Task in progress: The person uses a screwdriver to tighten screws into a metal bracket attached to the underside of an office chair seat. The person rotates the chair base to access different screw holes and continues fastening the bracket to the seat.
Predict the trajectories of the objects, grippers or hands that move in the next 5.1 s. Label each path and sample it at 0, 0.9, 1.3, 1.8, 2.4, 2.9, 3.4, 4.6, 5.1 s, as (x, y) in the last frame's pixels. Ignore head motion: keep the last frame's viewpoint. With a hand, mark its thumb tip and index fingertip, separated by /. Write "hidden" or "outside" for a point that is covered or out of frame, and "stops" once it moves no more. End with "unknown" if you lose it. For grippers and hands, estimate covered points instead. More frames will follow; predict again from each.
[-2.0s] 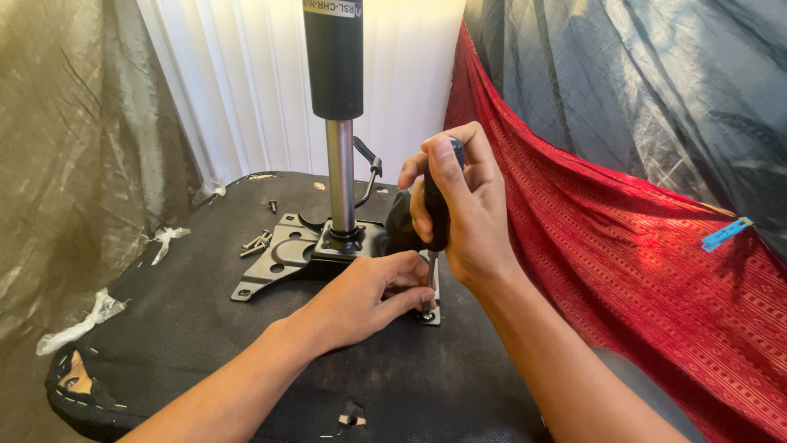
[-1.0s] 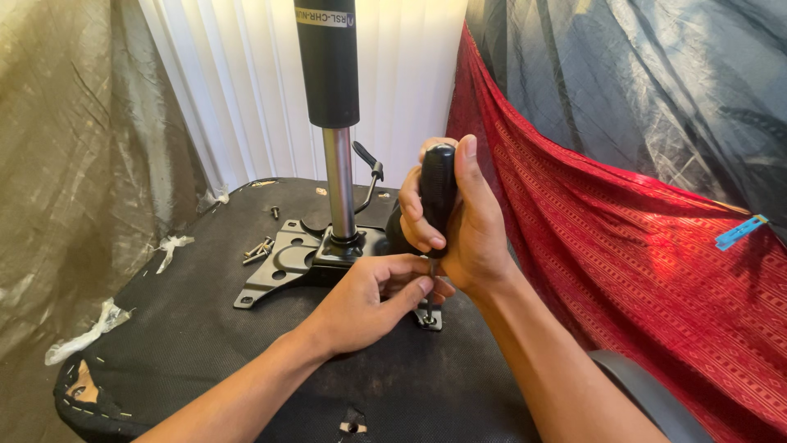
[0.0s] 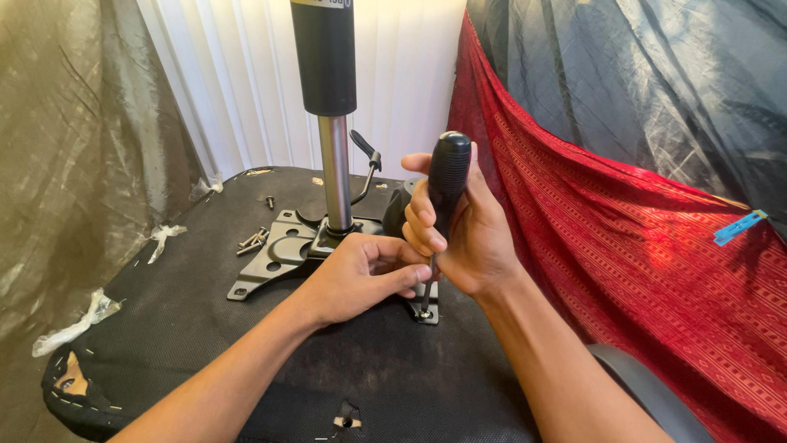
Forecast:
left hand: (423, 271)/(431, 271) (423, 284)/(436, 275) (429, 287)/(434, 280) (428, 283)/(439, 278) (432, 289)/(430, 284) (430, 287)/(432, 283) (432, 285)/(431, 277) (432, 294)/(434, 285) (427, 298)/(438, 293)
right hand: (483, 148)/(408, 164) (476, 157)/(426, 184) (508, 154)/(433, 171) (485, 156)/(422, 175) (500, 155)/(428, 178) (503, 155)/(431, 170) (503, 162)/(439, 178) (495, 157)/(425, 186) (503, 158)/(428, 176)

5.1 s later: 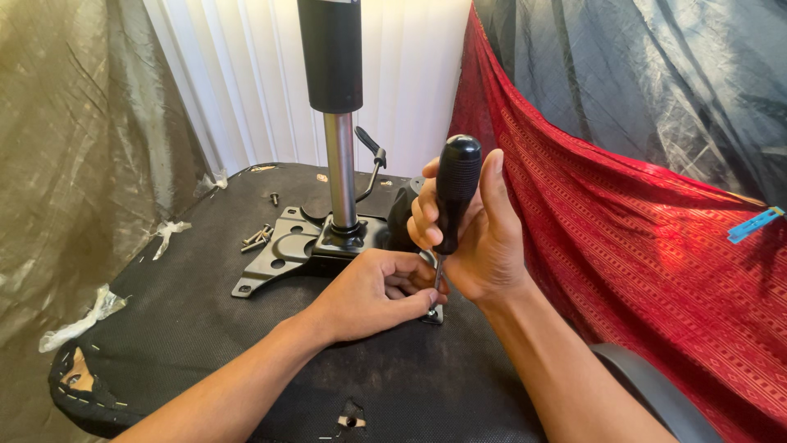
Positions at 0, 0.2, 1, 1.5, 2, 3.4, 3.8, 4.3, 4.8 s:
left hand: (431, 297)/(442, 293) (430, 297)/(439, 293) (428, 275)/(443, 277) (433, 275)/(436, 285) (431, 277)/(437, 282) (427, 276)/(438, 273) (429, 278)/(433, 274) (431, 283)/(442, 270) (434, 282)/(436, 275)
right hand: (508, 155)/(431, 174) (505, 158)/(433, 165) (491, 149)/(424, 192) (499, 152)/(424, 179) (499, 149)/(433, 168) (492, 149)/(414, 176) (492, 156)/(428, 184) (492, 151)/(427, 188) (490, 154)/(429, 168)

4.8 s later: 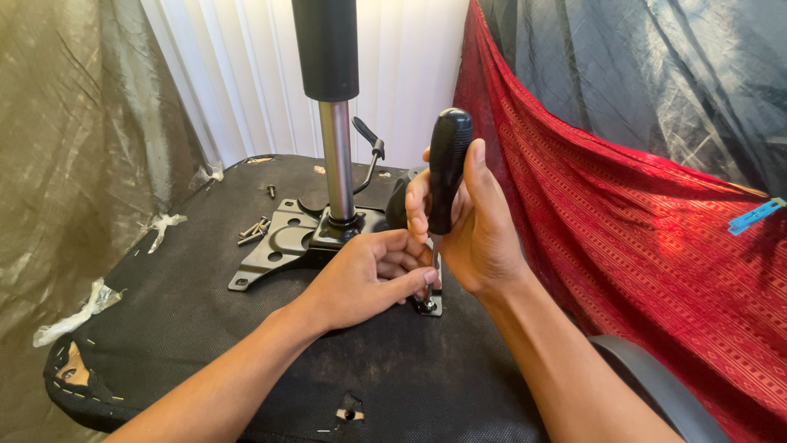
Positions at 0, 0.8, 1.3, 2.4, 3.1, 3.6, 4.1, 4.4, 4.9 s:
right hand: (488, 145)/(426, 160) (498, 136)/(415, 198) (494, 141)/(418, 168) (510, 134)/(440, 159) (499, 135)/(427, 198) (501, 145)/(422, 162) (497, 145)/(413, 171) (501, 144)/(430, 163) (501, 141)/(431, 171)

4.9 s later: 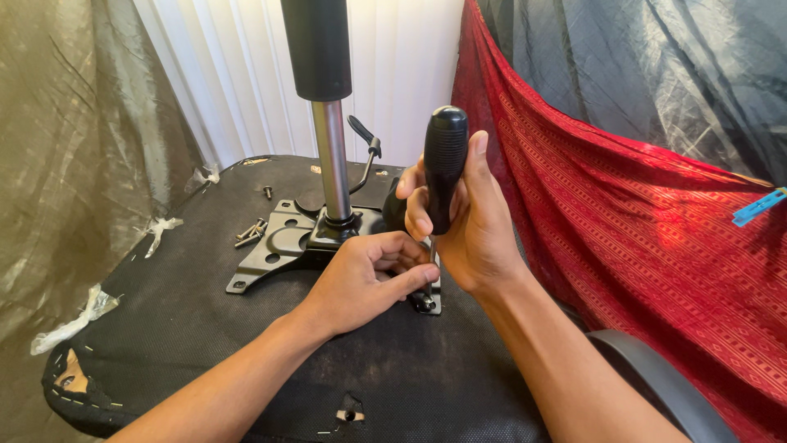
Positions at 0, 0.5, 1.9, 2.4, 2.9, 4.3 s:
right hand: (494, 138)/(424, 169) (492, 134)/(428, 168) (482, 134)/(401, 187) (474, 131)/(396, 161) (478, 131)/(410, 145) (477, 132)/(405, 163)

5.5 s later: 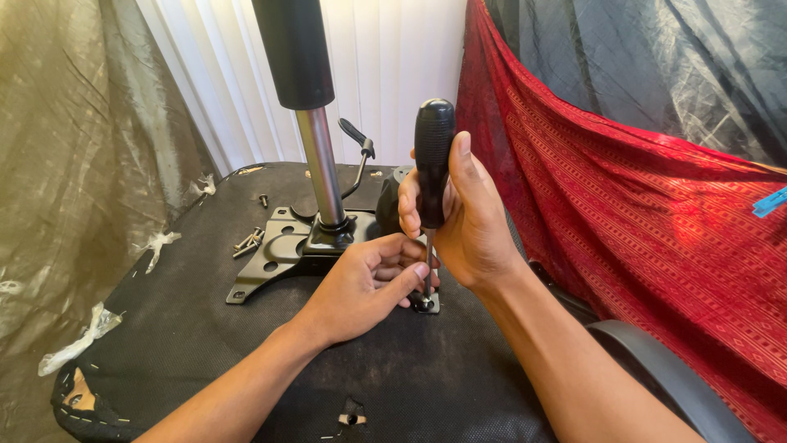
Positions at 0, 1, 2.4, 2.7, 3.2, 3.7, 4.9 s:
left hand: (423, 270)/(432, 265) (423, 270)/(432, 266) (424, 276)/(424, 275) (427, 282)/(427, 273) (425, 281)/(423, 280) (427, 282)/(431, 267) (421, 282)/(432, 276)
right hand: (472, 132)/(413, 156) (474, 134)/(412, 157) (471, 145)/(399, 159) (470, 145)/(405, 183) (482, 136)/(406, 162) (463, 140)/(406, 192) (462, 144)/(409, 192)

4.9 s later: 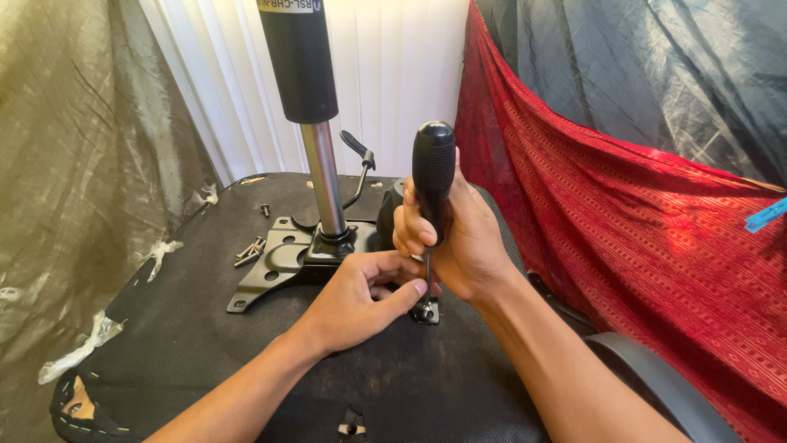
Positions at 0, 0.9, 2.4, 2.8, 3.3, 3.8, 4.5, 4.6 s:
black-handled screwdriver: (432, 206) (434, 200) (433, 197) (426, 205) (441, 196) (485, 181) (481, 169) (480, 163)
left hand: (421, 288)/(432, 283) (425, 288)/(434, 275) (433, 292)/(422, 290) (426, 308)/(435, 295) (429, 316)/(436, 298) (404, 285)/(412, 277) (253, 260)/(257, 241) (256, 260)/(258, 243)
right hand: (463, 153)/(411, 199) (478, 150)/(388, 185) (463, 152)/(415, 162) (454, 156)/(387, 181) (481, 149)/(411, 160) (537, 136)/(466, 144) (535, 122)/(460, 130) (525, 112)/(455, 132)

